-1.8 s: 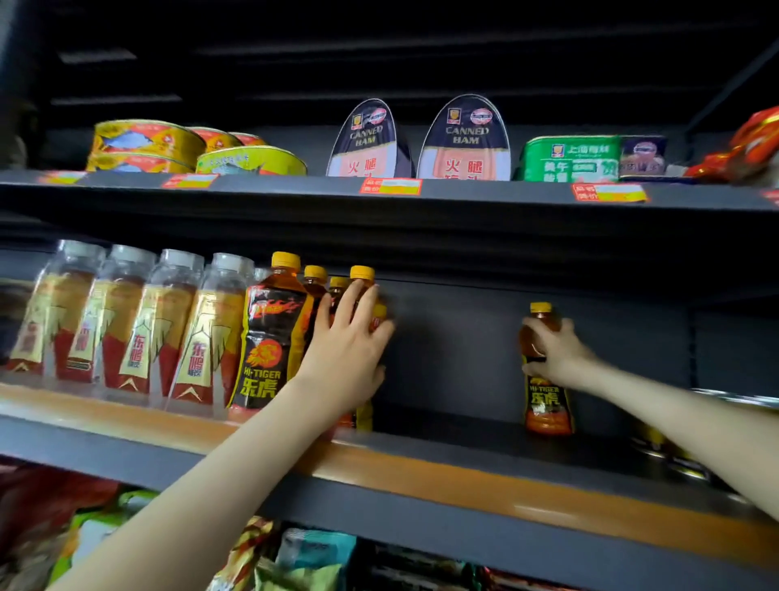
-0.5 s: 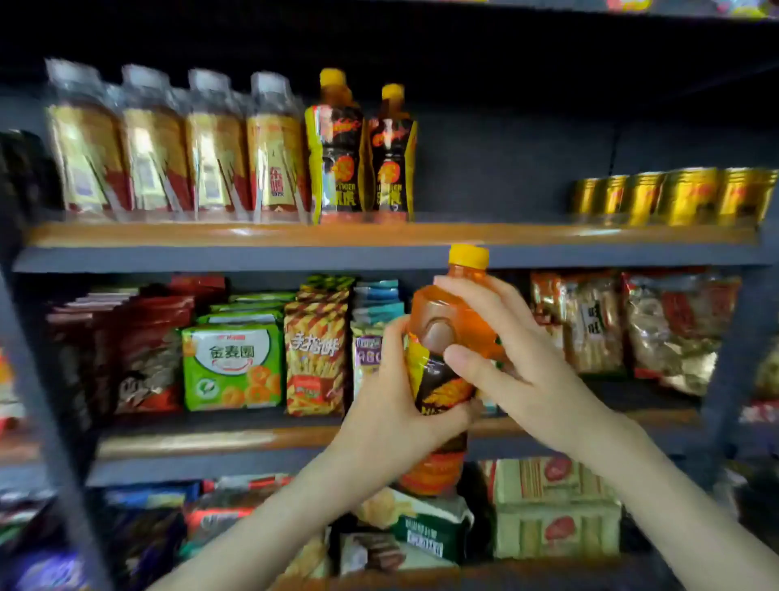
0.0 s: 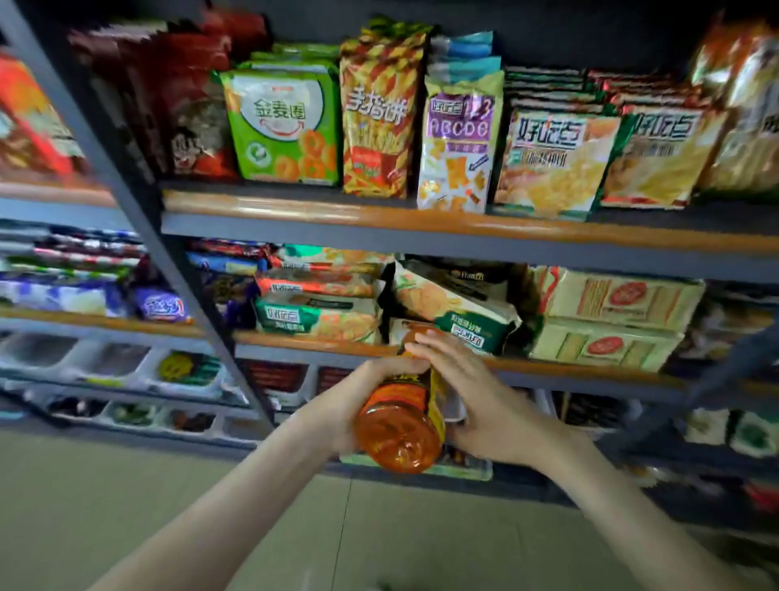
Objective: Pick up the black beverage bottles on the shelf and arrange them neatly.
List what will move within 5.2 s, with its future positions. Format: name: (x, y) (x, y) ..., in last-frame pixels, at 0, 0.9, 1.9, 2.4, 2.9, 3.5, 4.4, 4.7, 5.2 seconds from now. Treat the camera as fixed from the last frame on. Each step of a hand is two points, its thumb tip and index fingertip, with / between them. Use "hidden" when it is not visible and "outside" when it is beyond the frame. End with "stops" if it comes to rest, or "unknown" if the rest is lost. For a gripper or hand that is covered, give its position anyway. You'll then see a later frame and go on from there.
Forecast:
amber drink bottle with black label and yellow cap: (405, 408) (453, 419) outside hidden hidden hidden outside outside outside
left hand: (434, 373)/(442, 389) (434, 427)/(434, 368) outside outside unknown
right hand: (430, 418)/(399, 343) (434, 371)/(402, 435) outside unknown

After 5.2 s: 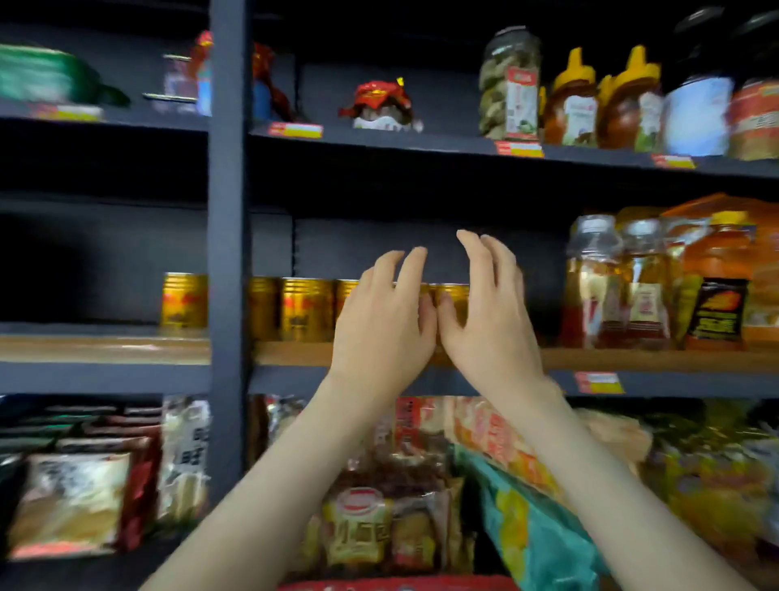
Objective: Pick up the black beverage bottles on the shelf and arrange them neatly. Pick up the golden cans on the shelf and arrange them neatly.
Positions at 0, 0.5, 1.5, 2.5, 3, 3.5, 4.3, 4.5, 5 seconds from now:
golden Red Bull can: hidden hidden hidden (194, 306) (79, 265) outside outside outside outside
left hand: (428, 299)/(415, 254) outside outside (57, 299)/(55, 263) (38, 298)/(35, 254) outside outside outside outside
right hand: (446, 294)/(459, 235) outside outside (165, 296)/(203, 251) (91, 294)/(37, 230) outside outside outside outside

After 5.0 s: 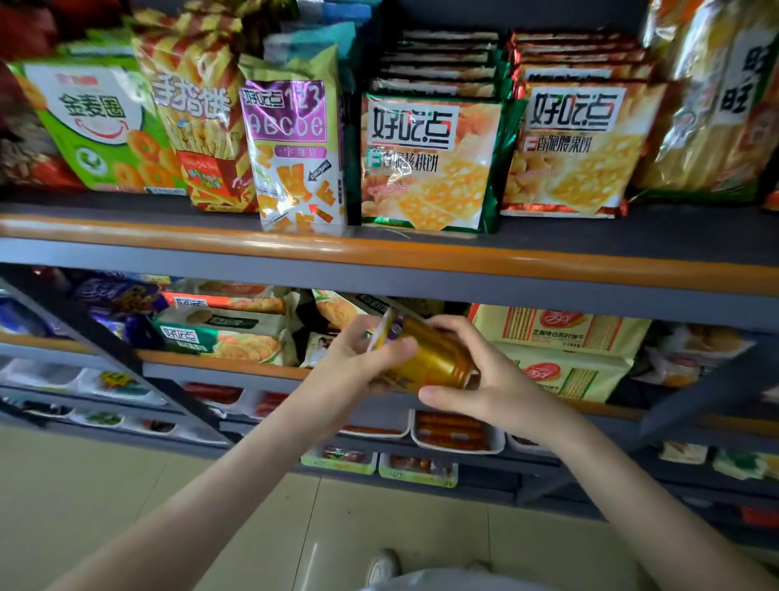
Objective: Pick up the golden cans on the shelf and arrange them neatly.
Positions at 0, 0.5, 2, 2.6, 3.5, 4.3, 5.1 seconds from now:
golden Red Bull can: (421, 355) (419, 343) hidden outside outside outside outside
left hand: (426, 345)/(405, 327) (437, 370)/(409, 311) outside outside outside outside unknown
right hand: (417, 389)/(418, 329) (423, 374)/(420, 312) unknown

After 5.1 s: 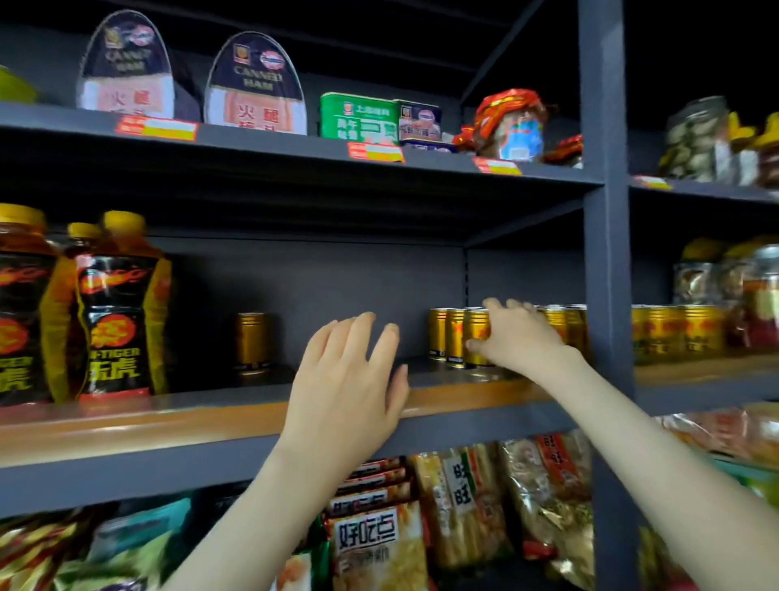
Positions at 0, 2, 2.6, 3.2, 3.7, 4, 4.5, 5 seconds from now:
golden Red Bull can: (482, 339) outside outside outside outside outside outside (58, 558)
left hand: (395, 365)/(379, 334) outside outside outside outside outside outside (55, 454)/(122, 440)
right hand: (465, 338)/(486, 295) outside outside outside outside outside outside (175, 547)/(175, 379)

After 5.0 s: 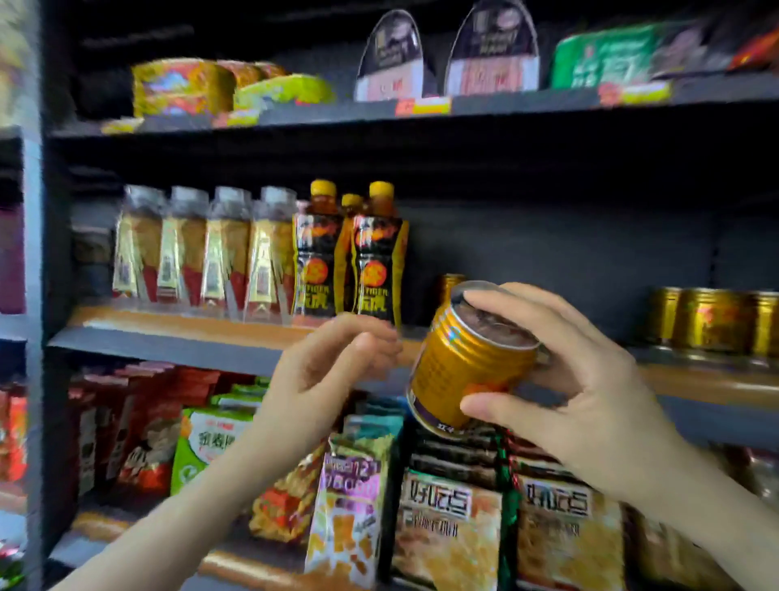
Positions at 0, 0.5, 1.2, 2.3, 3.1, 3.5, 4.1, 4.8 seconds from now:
golden Red Bull can: (471, 362) (471, 297) (448, 300) stops
golden Red Bull can: hidden hidden hidden (709, 322) (709, 322) (709, 322) (683, 318) (588, 281)
left hand: (382, 334)/(402, 340) (382, 283)/(379, 228) (382, 299)/(392, 273) (698, 358)/(639, 329) (676, 338)/(606, 315) (540, 311)/(487, 288) (481, 303)/(427, 290) (590, 335)/(541, 234)
right hand: (461, 412)/(463, 293) (449, 295)/(455, 262) (438, 318)/(436, 266) outside (710, 319)/(718, 236) (699, 339)/(663, 276) (701, 296)/(640, 290) (609, 292)/(577, 242)

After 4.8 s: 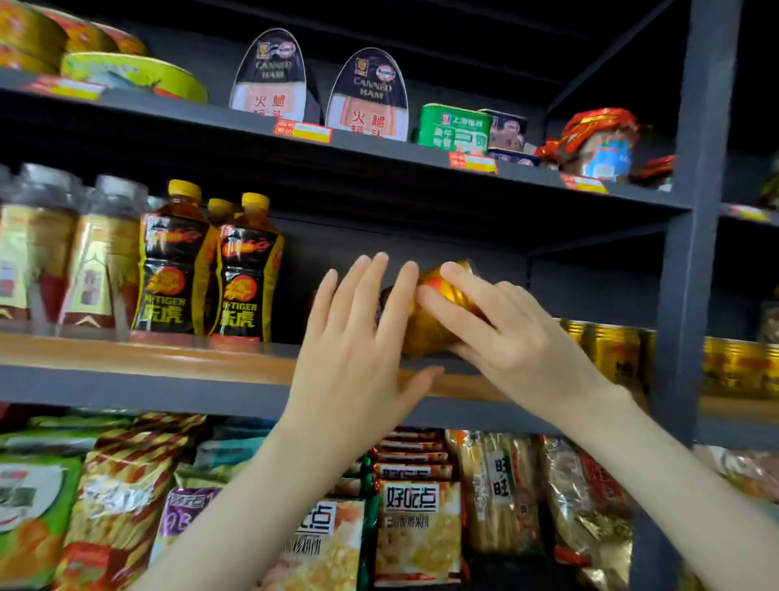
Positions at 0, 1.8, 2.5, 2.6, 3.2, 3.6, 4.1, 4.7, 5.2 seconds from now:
golden Red Bull can: (436, 312) outside outside outside outside (273, 517) (302, 306) (317, 319) (319, 320)
left hand: (435, 358)/(401, 270) outside outside outside outside (303, 522)/(260, 569) (273, 326)/(285, 276) (253, 312)/(256, 279) (255, 315)/(256, 285)
right hand: (450, 322)/(427, 280) outside outside outside outside outside/(291, 430) (291, 364)/(272, 255) (303, 343)/(291, 281) (309, 345)/(307, 279)

